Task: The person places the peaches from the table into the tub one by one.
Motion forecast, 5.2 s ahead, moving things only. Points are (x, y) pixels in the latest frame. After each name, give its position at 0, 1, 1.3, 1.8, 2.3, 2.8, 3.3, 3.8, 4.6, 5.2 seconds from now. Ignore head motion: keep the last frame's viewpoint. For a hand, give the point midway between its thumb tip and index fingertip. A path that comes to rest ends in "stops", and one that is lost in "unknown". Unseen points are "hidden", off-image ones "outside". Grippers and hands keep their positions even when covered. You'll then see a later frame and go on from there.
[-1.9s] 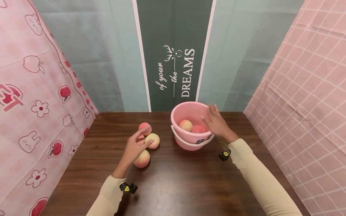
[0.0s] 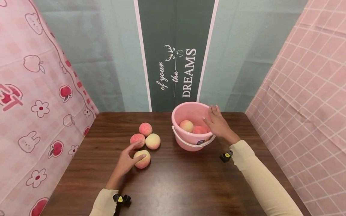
yellow-pink peach: (142, 160) (142, 159) (142, 159) (141, 159) (143, 157) (143, 155) (144, 153) (146, 149) (149, 146) (152, 141)
left hand: (145, 150) (147, 159) (147, 159) (146, 159) (147, 157) (147, 154) (148, 152) (149, 149) (153, 145) (157, 141)

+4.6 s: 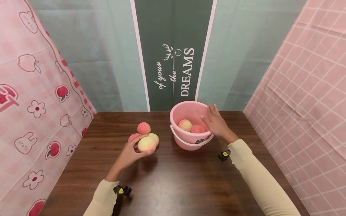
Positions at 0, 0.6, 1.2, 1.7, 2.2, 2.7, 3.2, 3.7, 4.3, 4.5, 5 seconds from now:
yellow-pink peach: (147, 146) (150, 141) (152, 137) (156, 133) (159, 130) (161, 127) (164, 124) (169, 121) (172, 119) (173, 118) (176, 116)
left hand: (151, 145) (155, 141) (157, 137) (162, 133) (164, 130) (166, 126) (170, 123) (174, 119) (177, 117) (178, 116) (181, 114)

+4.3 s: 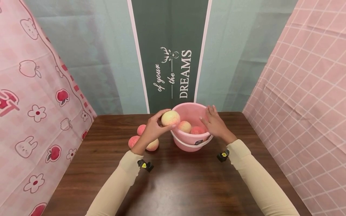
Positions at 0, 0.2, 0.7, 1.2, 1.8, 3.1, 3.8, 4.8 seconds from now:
yellow-pink peach: (171, 120) (172, 119) (174, 118) (177, 116) (184, 123) hidden hidden hidden
left hand: (176, 118) (177, 117) (180, 116) (183, 114) (183, 113) (168, 122) (156, 129) (142, 135)

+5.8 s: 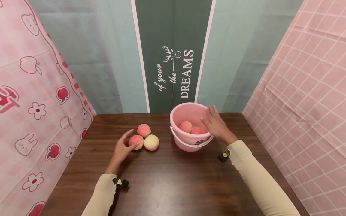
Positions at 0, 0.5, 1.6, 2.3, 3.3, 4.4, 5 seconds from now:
red-pink peach: (136, 142) (136, 142) (137, 141) (135, 140) (139, 132) (147, 126) (156, 123)
left hand: (137, 137) (139, 140) (139, 141) (137, 139) (140, 131) (149, 125) (157, 123)

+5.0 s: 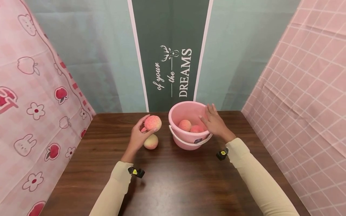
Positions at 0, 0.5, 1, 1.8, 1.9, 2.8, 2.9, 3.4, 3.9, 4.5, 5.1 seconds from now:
red-pink peach: (153, 124) (157, 123) (160, 120) (163, 118) (164, 118) (172, 117) (173, 117) (173, 117) (176, 116) stops
left hand: (155, 122) (159, 121) (162, 118) (167, 116) (168, 116) (175, 116) (175, 116) (177, 115) (180, 115) stops

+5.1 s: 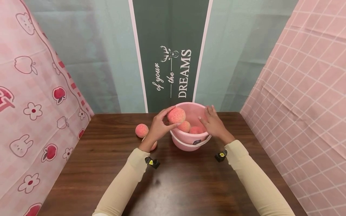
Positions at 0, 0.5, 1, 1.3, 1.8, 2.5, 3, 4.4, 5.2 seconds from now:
red-pink peach: (177, 116) (178, 117) (193, 121) stops
left hand: (181, 115) (181, 115) (177, 116) (173, 116) (164, 121) (156, 130) (150, 135) (152, 141) (156, 140)

